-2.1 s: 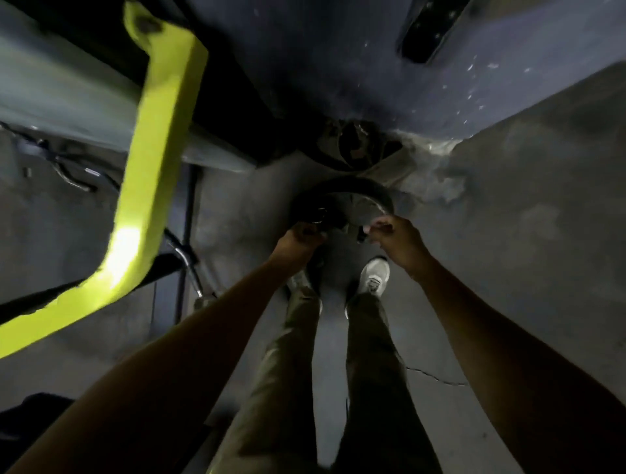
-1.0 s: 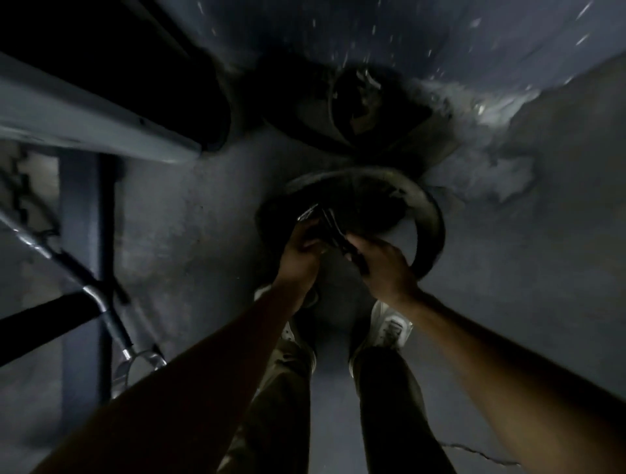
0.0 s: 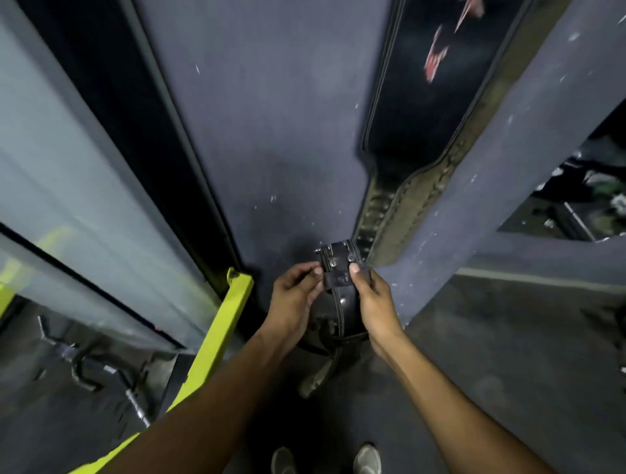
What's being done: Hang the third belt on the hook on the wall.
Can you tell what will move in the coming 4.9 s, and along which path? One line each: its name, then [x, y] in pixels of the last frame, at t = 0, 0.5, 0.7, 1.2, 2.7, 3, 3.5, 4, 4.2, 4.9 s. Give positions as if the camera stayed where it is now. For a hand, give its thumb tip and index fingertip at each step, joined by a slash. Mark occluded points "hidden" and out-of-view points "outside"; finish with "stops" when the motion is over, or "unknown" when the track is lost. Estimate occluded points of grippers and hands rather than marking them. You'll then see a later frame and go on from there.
black leather USI weightlifting belt: [342, 323] [389, 235] [393, 214] [353, 233] [396, 157] [390, 174] [397, 150] [381, 171] [381, 179] [382, 177]
left hand: [321, 273]/[323, 267] [381, 234]/[370, 213] [378, 236]/[374, 218] outside/[421, 30] [424, 113]/[419, 110] [408, 172]/[391, 154] [374, 240]/[373, 220] [364, 240]/[357, 211] [394, 156]/[401, 131] outside
right hand: [351, 262]/[342, 265] [425, 18]/[412, 26] outside outside unknown

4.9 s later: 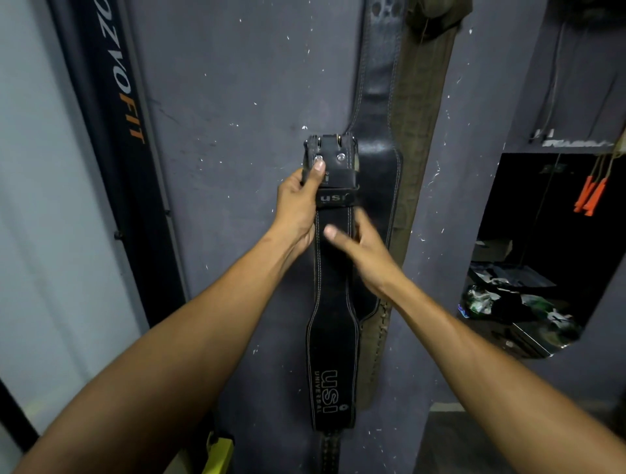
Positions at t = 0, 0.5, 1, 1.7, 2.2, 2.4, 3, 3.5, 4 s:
black leather USI weightlifting belt: [333, 327] [329, 330] [329, 333] [319, 338] [344, 308] [347, 277] [324, 198] [317, 188] [323, 194]
left hand: [324, 167]/[333, 175] [324, 153]/[332, 162] [318, 160]/[328, 167] [328, 174]/[341, 176] [349, 122]/[347, 114] [346, 68]/[346, 67] outside outside outside
right hand: [326, 233]/[330, 215] [323, 336]/[320, 315] [330, 383]/[329, 365] [353, 142]/[337, 159] [381, 86]/[366, 114] [366, 38]/[361, 71] outside outside outside/[337, 19]

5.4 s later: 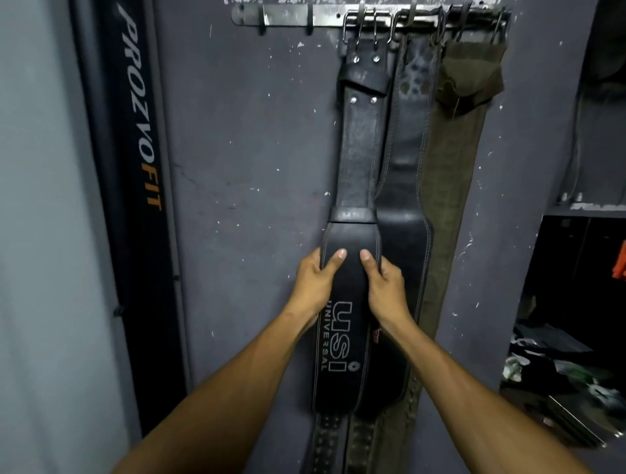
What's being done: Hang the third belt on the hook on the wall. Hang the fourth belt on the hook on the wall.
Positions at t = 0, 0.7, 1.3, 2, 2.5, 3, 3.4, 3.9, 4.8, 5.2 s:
black leather USI weightlifting belt: [348, 274] [358, 301] [359, 316] [358, 271] stops
left hand: [343, 254]/[345, 247] [335, 357]/[340, 349] [345, 459]/[349, 435] outside outside outside outside outside outside outside
right hand: [363, 252]/[351, 257] [358, 337]/[355, 328] [358, 453]/[358, 423] outside outside outside outside outside outside outside

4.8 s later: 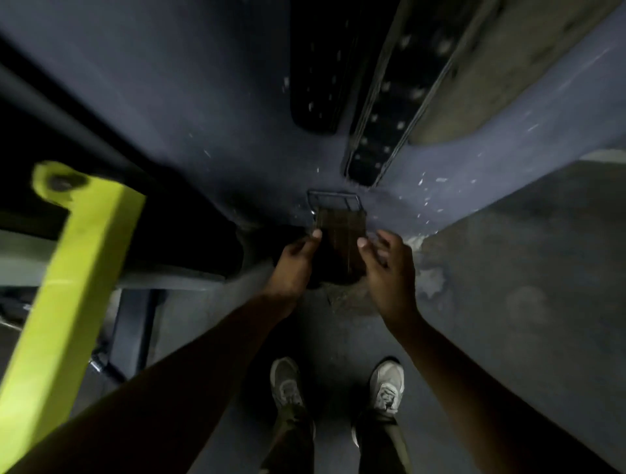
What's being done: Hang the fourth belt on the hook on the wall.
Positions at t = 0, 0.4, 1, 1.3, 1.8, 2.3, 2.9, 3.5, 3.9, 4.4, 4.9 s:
brown suede weightlifting belt: [338, 254] [434, 441] hidden hidden hidden hidden hidden hidden hidden hidden hidden
left hand: [320, 232]/[330, 238] [352, 204]/[386, 220] unknown
right hand: [360, 241]/[370, 234] [479, 220]/[448, 193] unknown

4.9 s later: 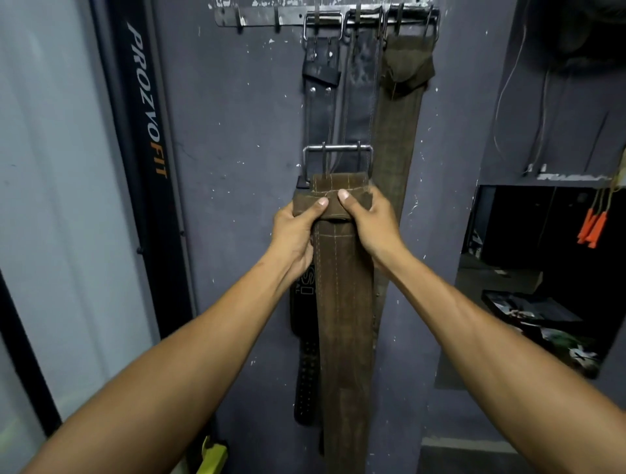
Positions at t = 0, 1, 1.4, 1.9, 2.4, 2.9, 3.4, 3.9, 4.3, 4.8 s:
brown suede weightlifting belt: [344, 323] [333, 317] [337, 313] [347, 321] [337, 254] [306, 184] [298, 171] [296, 184] [296, 200] [294, 214]
left hand: [327, 204]/[329, 202] [326, 195]/[325, 193] [326, 200]/[324, 198] [348, 211]/[347, 209] [323, 141]/[303, 97] [276, 51]/[255, 20] [269, 44]/[262, 20] [270, 73]/[263, 69] [274, 106]/[281, 107] [274, 169]/[283, 167]
right hand: [341, 192]/[342, 189] [327, 372]/[325, 360] [329, 392]/[330, 375] [374, 191]/[377, 180] [350, 117]/[384, 80] [293, 30]/outside [285, 22]/[299, 10] [288, 52]/[302, 51] [287, 88]/[303, 68] [289, 148]/[286, 157]

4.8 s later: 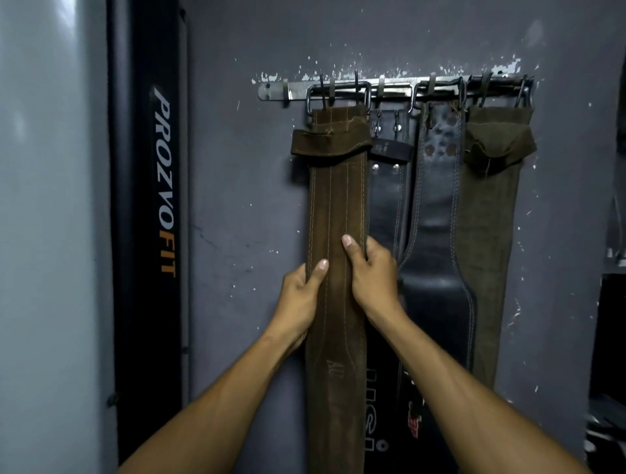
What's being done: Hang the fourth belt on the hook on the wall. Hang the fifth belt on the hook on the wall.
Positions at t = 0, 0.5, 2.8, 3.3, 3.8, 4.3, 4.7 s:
brown suede weightlifting belt: [335, 313] [343, 336] outside stops
left hand: [325, 263]/[336, 258] [327, 356]/[341, 349] outside outside outside outside outside
right hand: [347, 235]/[341, 245] [345, 344]/[337, 339] outside outside outside outside outside

